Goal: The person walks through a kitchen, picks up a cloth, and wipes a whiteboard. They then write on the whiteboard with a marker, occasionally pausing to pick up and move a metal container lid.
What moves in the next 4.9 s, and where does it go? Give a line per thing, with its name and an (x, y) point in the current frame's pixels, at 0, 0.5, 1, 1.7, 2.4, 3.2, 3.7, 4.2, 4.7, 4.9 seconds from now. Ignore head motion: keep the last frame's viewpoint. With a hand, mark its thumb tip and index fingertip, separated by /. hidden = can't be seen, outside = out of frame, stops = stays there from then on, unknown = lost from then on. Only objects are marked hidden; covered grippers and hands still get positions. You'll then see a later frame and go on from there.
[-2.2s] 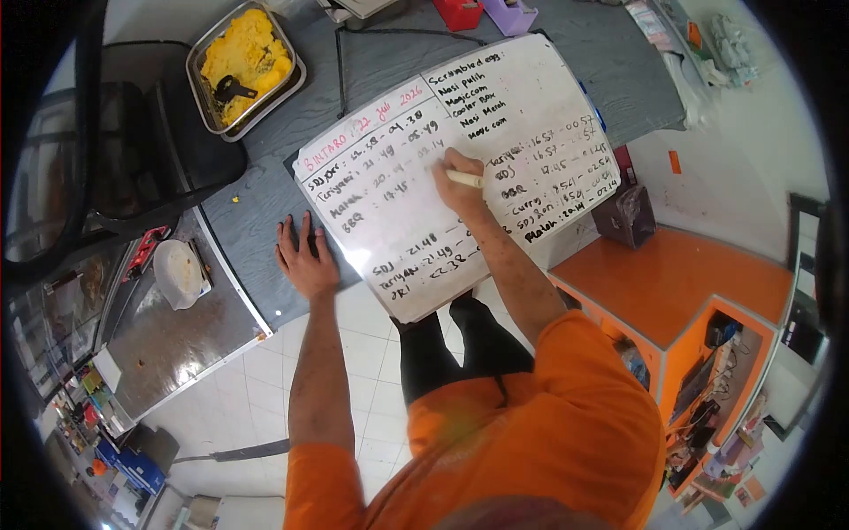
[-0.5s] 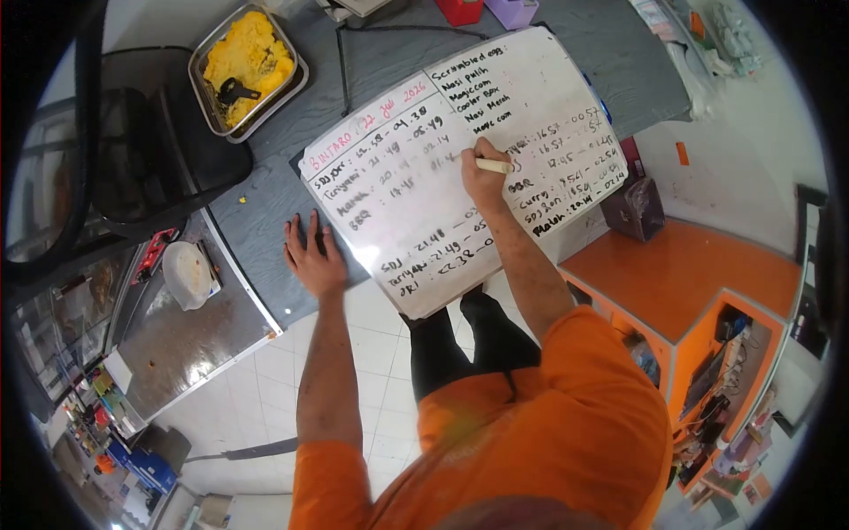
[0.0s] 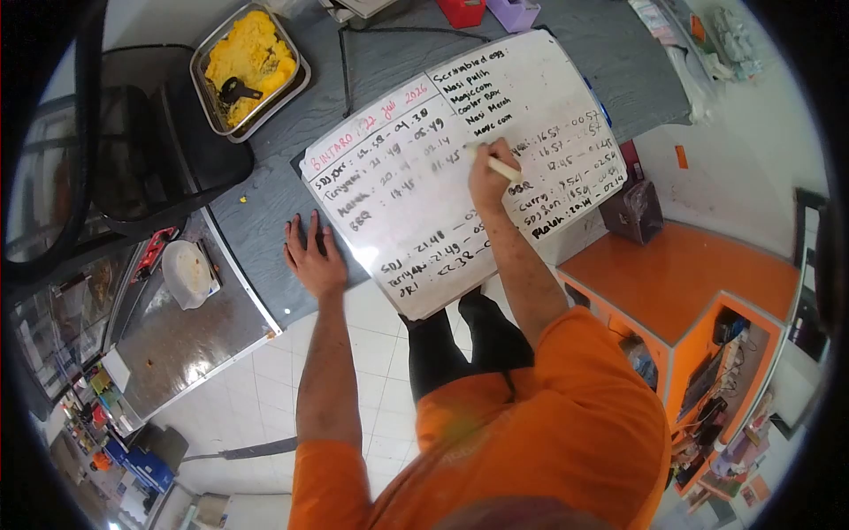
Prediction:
cream whiteboard marker: (501, 167) (431, 261) (514, 341) (609, 351) (573, 315) (545, 311) (521, 335) (500, 318) (451, 271) (437, 260)
right hand: (481, 142)/(485, 159) (418, 252)/(416, 232) (507, 342)/(504, 331) (602, 346)/(596, 344) (564, 312)/(559, 313) (528, 308)/(528, 303) (504, 323)/(516, 322) (482, 303)/(493, 299) (428, 254)/(438, 248) (414, 245)/(422, 241)

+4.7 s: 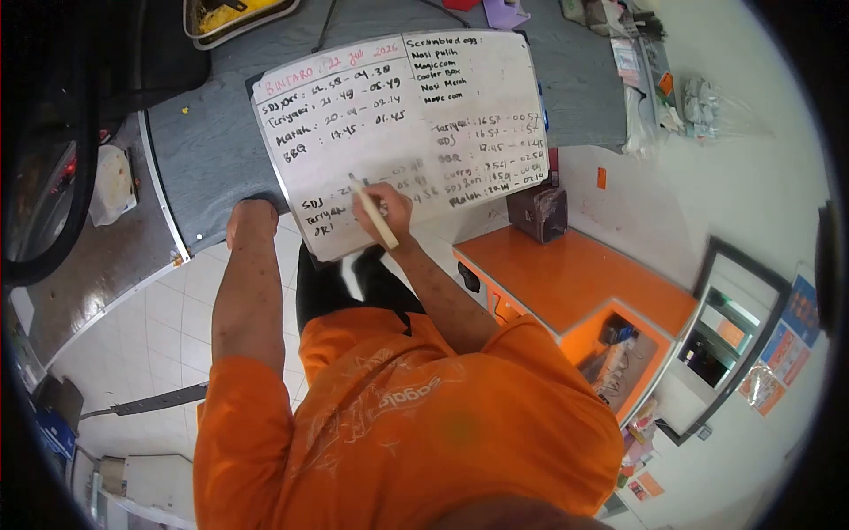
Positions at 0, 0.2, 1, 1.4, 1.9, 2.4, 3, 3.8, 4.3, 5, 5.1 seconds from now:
cream whiteboard marker: (375, 216) (365, 204) (321, 193) (327, 192) (334, 191) (336, 193) (351, 186) (368, 175) (375, 181) stops
right hand: (357, 196)/(369, 192) (345, 185)/(354, 183) (303, 174)/(310, 181) (310, 174)/(314, 180) (319, 171)/(325, 180) (320, 170)/(325, 180) (338, 161)/(343, 173) (352, 153)/(365, 155) (360, 156)/(367, 163) (352, 157)/(359, 164) (353, 159)/(360, 165)

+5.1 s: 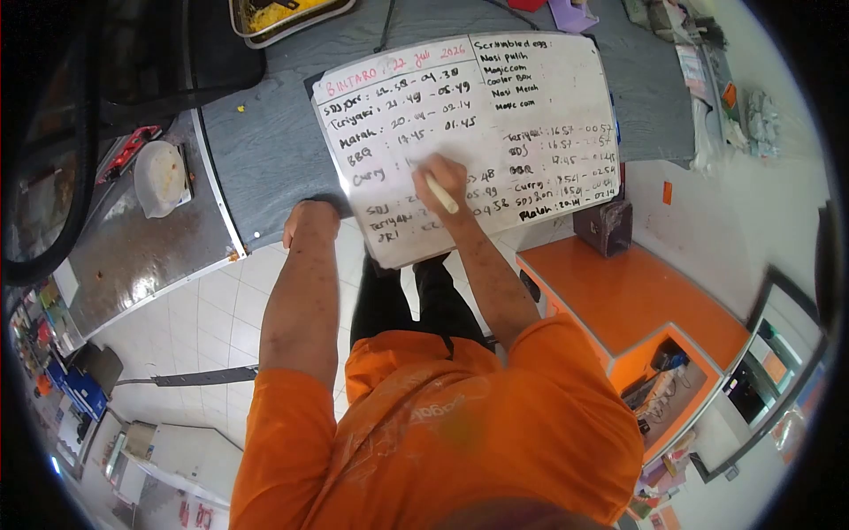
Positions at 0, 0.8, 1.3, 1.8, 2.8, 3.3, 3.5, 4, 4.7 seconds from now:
cream whiteboard marker: (440, 192) (450, 188) (452, 185) (458, 184) (480, 177) (481, 176) (481, 175) (486, 175) (500, 175)
left hand: (326, 242)/(318, 241) (316, 234)/(314, 243) (327, 237)/(323, 245) (326, 240)/(321, 250) (316, 216)/(313, 226) (320, 235)/(320, 241) (321, 230)/(321, 236) (307, 224)/(309, 229) (327, 233)/(323, 246)
right hand: (421, 166)/(429, 173) (435, 161)/(443, 168) (437, 157)/(445, 166) (451, 154)/(455, 165) (468, 150)/(475, 161) (474, 148)/(481, 159) (474, 148)/(480, 159) (484, 144)/(486, 159) (491, 148)/(492, 161)

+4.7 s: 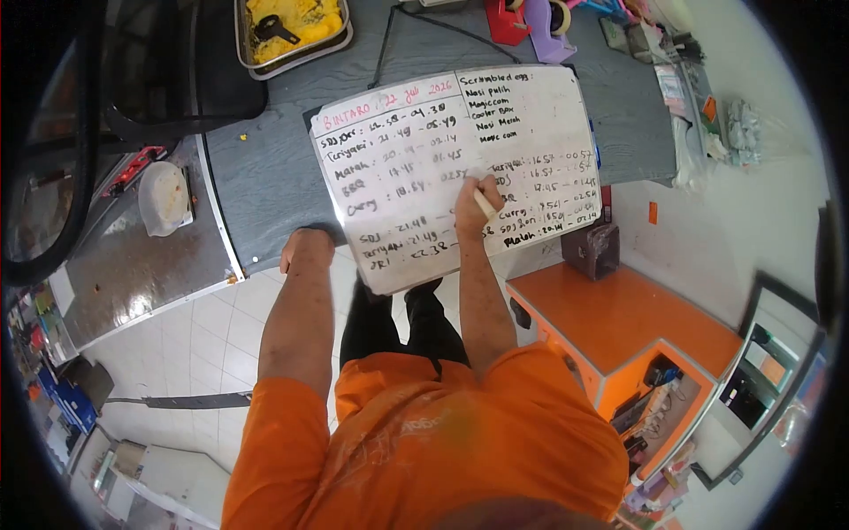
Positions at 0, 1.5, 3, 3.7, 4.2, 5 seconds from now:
cream whiteboard marker: (484, 204) (603, 119) (564, 85) (564, 87) (574, 87) (445, 86)
left hand: (322, 261)/(318, 273) (316, 248)/(309, 258) (313, 254)/(303, 259) (309, 260)/(301, 260) (298, 249)/(296, 257) (282, 266)/(296, 262)
right hand: (476, 179)/(477, 191) (585, 108)/(583, 105) (543, 77)/(548, 79) (544, 80)/(548, 80) (548, 78)/(553, 81) (430, 86)/(426, 68)

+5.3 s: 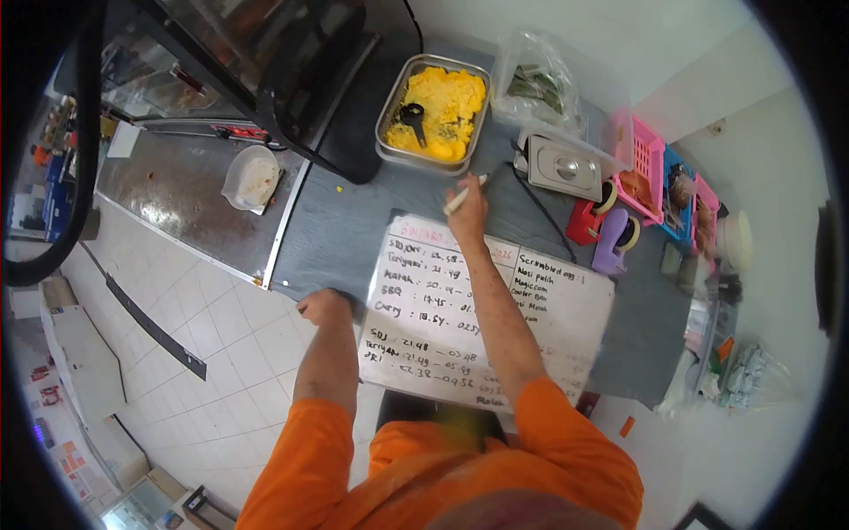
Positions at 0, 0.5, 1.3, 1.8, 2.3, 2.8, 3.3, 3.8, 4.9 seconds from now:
cream whiteboard marker: (463, 196) (453, 163) (459, 148) (445, 139) (463, 171) (454, 177) (561, 349) (583, 396) (555, 205)
metal tray of scrambled egg with black scoop: (435, 114) (435, 95) (435, 91) (405, 87) (435, 108) stops
right hand: (449, 192)/(462, 175) (441, 151)/(454, 152) (452, 143)/(462, 138) (433, 135)/(446, 131) (462, 167)/(472, 161) (449, 174)/(461, 164) (561, 332)/(559, 324) (581, 375)/(583, 373) (553, 183)/(558, 185)

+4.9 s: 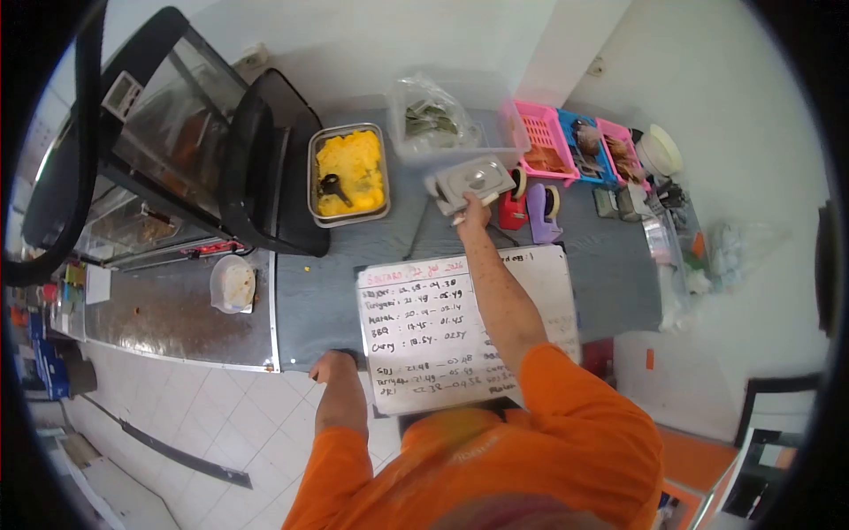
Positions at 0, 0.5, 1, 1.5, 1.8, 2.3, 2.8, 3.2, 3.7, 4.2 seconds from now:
cream whiteboard marker: (478, 208) (607, 269) (625, 269) (614, 215) (613, 249) (607, 235) (576, 253) (554, 226) (599, 303) (575, 277)
small steel container with lid: (474, 183) (586, 248) (607, 260) (596, 204) (596, 206) (597, 194) stops
left hand: (313, 373)/(326, 371) (314, 369)/(320, 374) (321, 386)/(323, 386) (350, 432)/(358, 425) (383, 420)/(390, 408) (372, 401)/(381, 388) (366, 411)/(376, 399) (326, 416)/(335, 408) (307, 372)/(315, 373) unknown
right hand: (467, 192)/(473, 191) (589, 269)/(586, 270) (614, 272)/(609, 271) (603, 216)/(608, 218) (622, 228)/(604, 235) (614, 219)/(605, 221) (574, 249)/(581, 243) (541, 231)/(553, 222) (604, 291)/(589, 287) (558, 261)/(558, 267)

